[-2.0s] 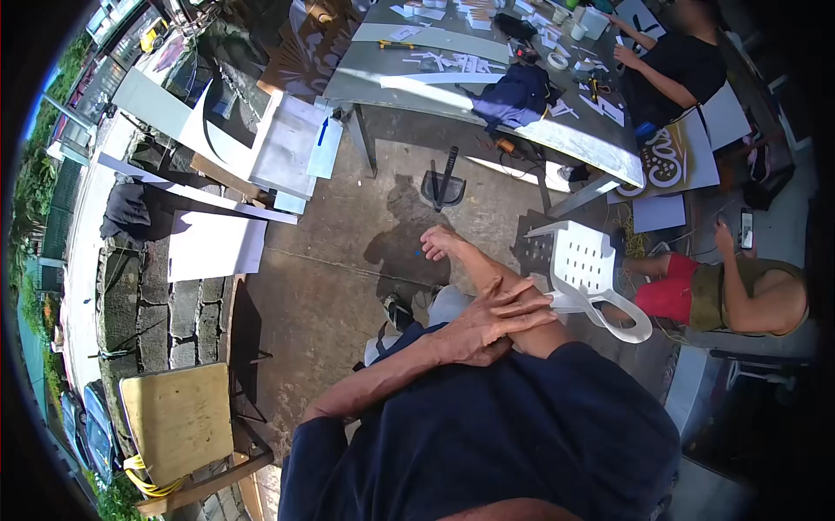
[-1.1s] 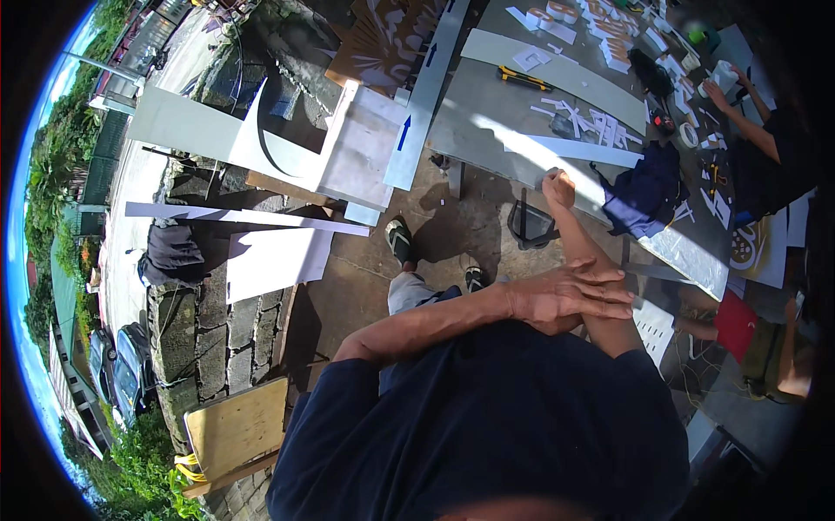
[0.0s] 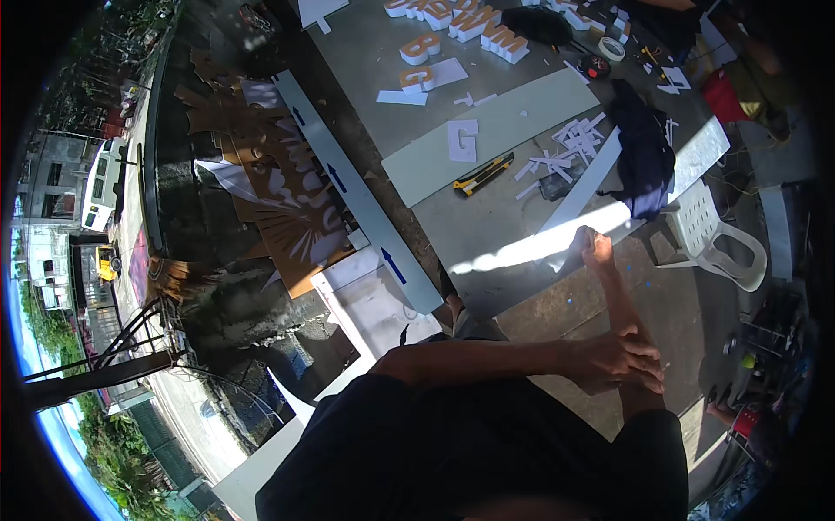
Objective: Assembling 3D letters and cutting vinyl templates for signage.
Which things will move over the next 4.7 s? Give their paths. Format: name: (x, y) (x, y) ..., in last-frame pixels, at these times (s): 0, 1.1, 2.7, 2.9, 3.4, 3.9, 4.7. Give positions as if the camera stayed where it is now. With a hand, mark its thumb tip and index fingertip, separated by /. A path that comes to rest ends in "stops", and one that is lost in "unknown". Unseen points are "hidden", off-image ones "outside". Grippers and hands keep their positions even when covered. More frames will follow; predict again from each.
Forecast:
left hand: (620, 389)/(656, 393) (562, 357)/(601, 354) (385, 270)/(409, 298) (348, 230)/(367, 249) (394, 150)/(407, 153) (389, 141)/(418, 134) (470, 80)/(486, 75)
right hand: (578, 243)/(587, 241) (581, 267)/(586, 260) (521, 362)/(527, 363) (537, 313)/(545, 313) (540, 147)/(545, 144) (530, 114)/(541, 116) (510, 74)/(539, 58)

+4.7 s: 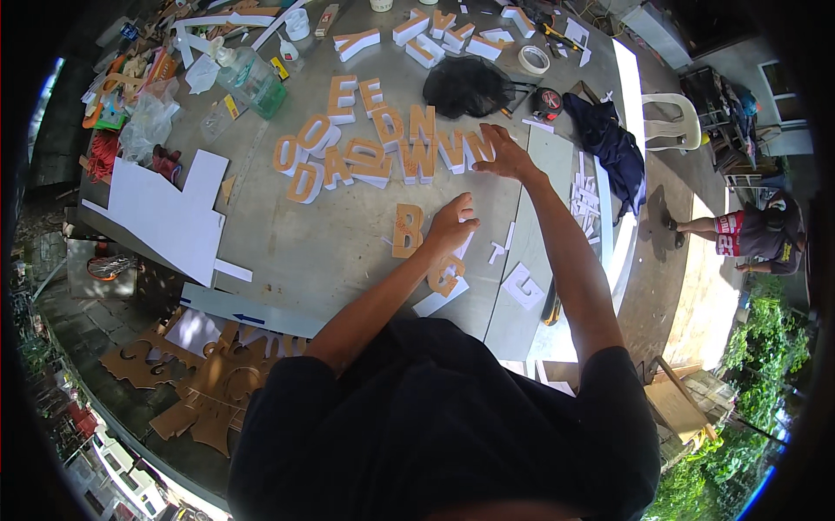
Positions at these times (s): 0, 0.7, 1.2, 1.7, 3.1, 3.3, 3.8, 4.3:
3D letter M with brown face and white sides: (479, 148) (479, 156) (484, 166) (475, 217) (447, 315) (450, 309) (470, 282) (467, 281)
flat white M-shaped backing piece: hidden hidden hidden (476, 215) (452, 296) (455, 293) (472, 272) (474, 267)
left hand: (476, 225)/(471, 197) (486, 191)/(463, 173) (479, 187)/(471, 173) (465, 214)/(480, 204) (408, 247)/(472, 263) (423, 240)/(475, 259) (468, 279)/(465, 250) (472, 289)/(456, 236)
right hand: (478, 169)/(484, 126) (481, 164)/(488, 133) (489, 167)/(499, 149) (468, 248)/(482, 213) (452, 323)/(458, 279) (449, 318)/(467, 269) (462, 285)/(494, 247) (464, 293)/(504, 249)

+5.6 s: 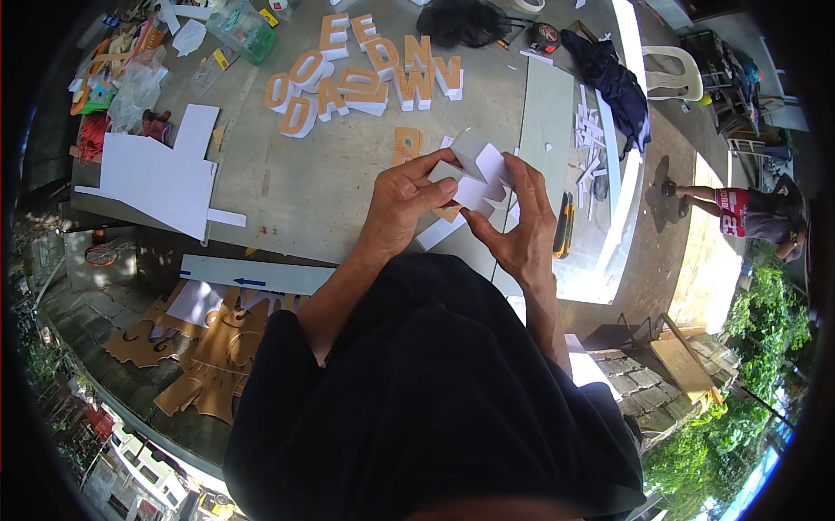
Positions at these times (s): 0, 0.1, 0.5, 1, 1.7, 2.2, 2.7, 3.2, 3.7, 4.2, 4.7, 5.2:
3D letter M with brown face and white sides: (470, 172) (468, 172) (466, 172) (464, 178) (459, 177) (450, 175) (446, 162) (439, 161) (427, 179) (421, 187) (419, 189) (428, 196)
flat white M-shaped backing piece: (475, 182) (473, 182) (472, 181) (471, 185) (463, 180) (453, 175) (448, 163) (450, 168) (452, 173) (462, 170) (461, 174) (468, 182)
left hand: (449, 183)/(455, 154) (448, 183)/(454, 156) (443, 180)/(452, 157) (437, 180)/(451, 159) (446, 181)/(448, 159) (432, 172)/(441, 156) (422, 152)/(434, 153) (444, 173)/(436, 145) (436, 192)/(420, 159) (419, 198)/(428, 159) (413, 203)/(427, 161) (423, 214)/(438, 165)
right hand: (469, 212)/(506, 155) (467, 213)/(503, 155) (465, 213)/(502, 157) (462, 217)/(499, 160) (459, 210)/(490, 161) (447, 215)/(471, 170) (440, 189)/(459, 153) (464, 173)/(456, 157) (465, 180)/(442, 181) (479, 176)/(464, 175) (490, 174)/(469, 188) (487, 172)/(474, 199)

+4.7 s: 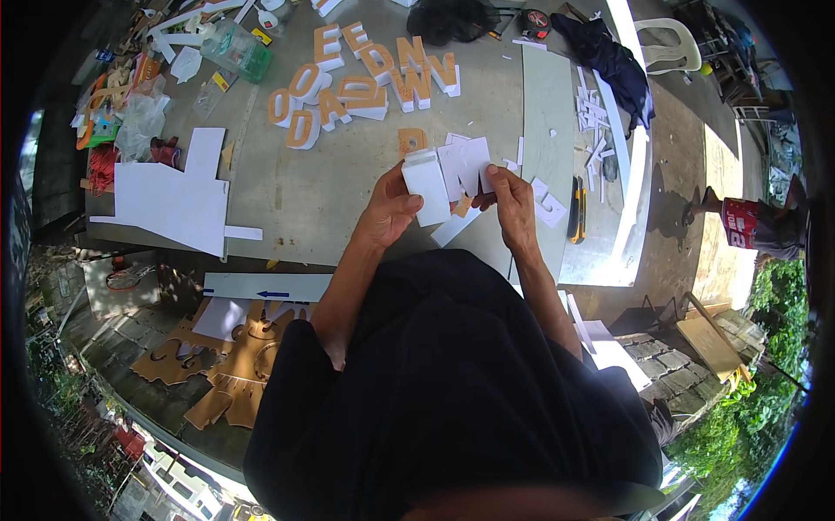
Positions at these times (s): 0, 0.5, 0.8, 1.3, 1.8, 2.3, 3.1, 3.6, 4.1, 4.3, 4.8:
3D letter M with brown face and white sides: (425, 188) (435, 193) (434, 194) (433, 192) (432, 192) (431, 184) (418, 182) (418, 200) (425, 212) (425, 211) (426, 186)
flat white M-shaped backing piece: (466, 168) (474, 176) (473, 176) (473, 173) (473, 172) (466, 166) (451, 182) (440, 194) (446, 208) (447, 207) (450, 179)
left hand: (421, 201)/(432, 159) (431, 211)/(442, 162) (430, 213)/(441, 165) (428, 211)/(440, 163) (428, 211)/(439, 163) (429, 200)/(434, 154) (433, 181)/(416, 144) (417, 204)/(442, 161) (430, 220)/(455, 171) (431, 218)/(455, 168) (447, 203)/(443, 143)
right hand: (494, 165)/(476, 182) (491, 163)/(482, 192) (491, 171)/(481, 196) (492, 181)/(484, 199) (491, 179)/(481, 194) (486, 181)/(477, 179) (429, 220)/(437, 179) (442, 236)/(440, 162) (448, 250)/(440, 174) (447, 249)/(441, 174) (445, 229)/(453, 166)

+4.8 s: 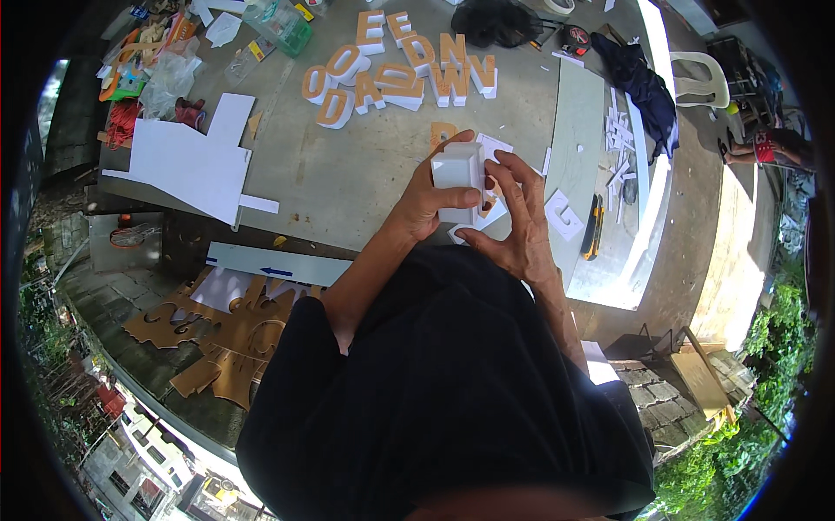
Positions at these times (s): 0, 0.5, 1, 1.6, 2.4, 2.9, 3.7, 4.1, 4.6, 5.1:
3D letter M with brown face and white sides: (457, 180) (464, 161) (499, 159) (499, 168) (491, 174) (508, 184) stops
left hand: (476, 199)/(477, 140) (496, 170)/(454, 124) (475, 153)/(469, 138) (475, 170)/(467, 137) (473, 180)/(466, 136) (480, 211)/(476, 138) (482, 216)/(475, 137) stops
right hand: (469, 225)/(488, 163) (465, 212)/(494, 170) (517, 184)/(515, 169) (523, 188)/(505, 177) (516, 196)/(505, 175) (520, 203)/(525, 159) (531, 199)/(529, 157) (532, 194)/(521, 161) (534, 195)/(524, 157) (539, 194)/(517, 182)

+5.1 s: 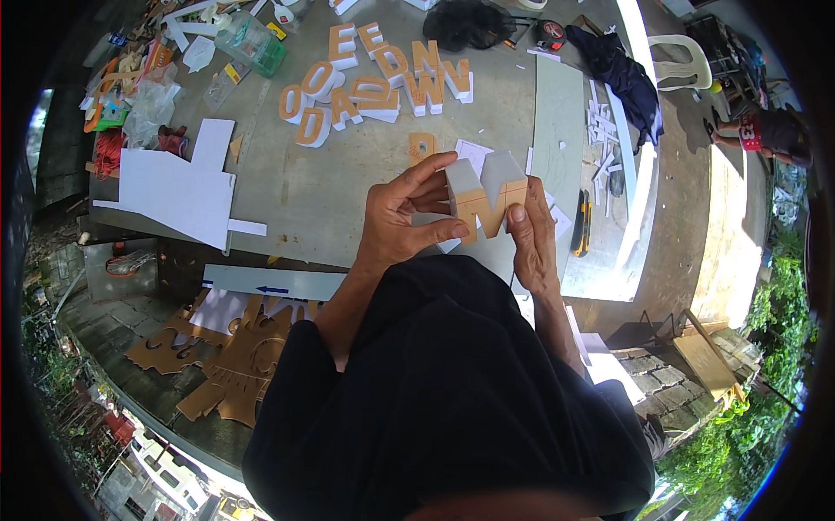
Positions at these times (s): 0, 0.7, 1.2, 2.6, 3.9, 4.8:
3D letter M with brown face and white sides: (487, 195) (481, 195) (475, 198) (485, 206) (475, 208) (485, 184)
left hand: (465, 234)/(449, 152) (461, 230)/(448, 154) (459, 236)/(456, 166) (440, 179)/(451, 164) (434, 184)/(441, 166) (479, 203)/(466, 161)
right hand: (517, 202)/(496, 189) (505, 213)/(508, 166) (493, 227)/(511, 173) (512, 195)/(488, 213) (505, 194)/(487, 220) (513, 186)/(499, 170)

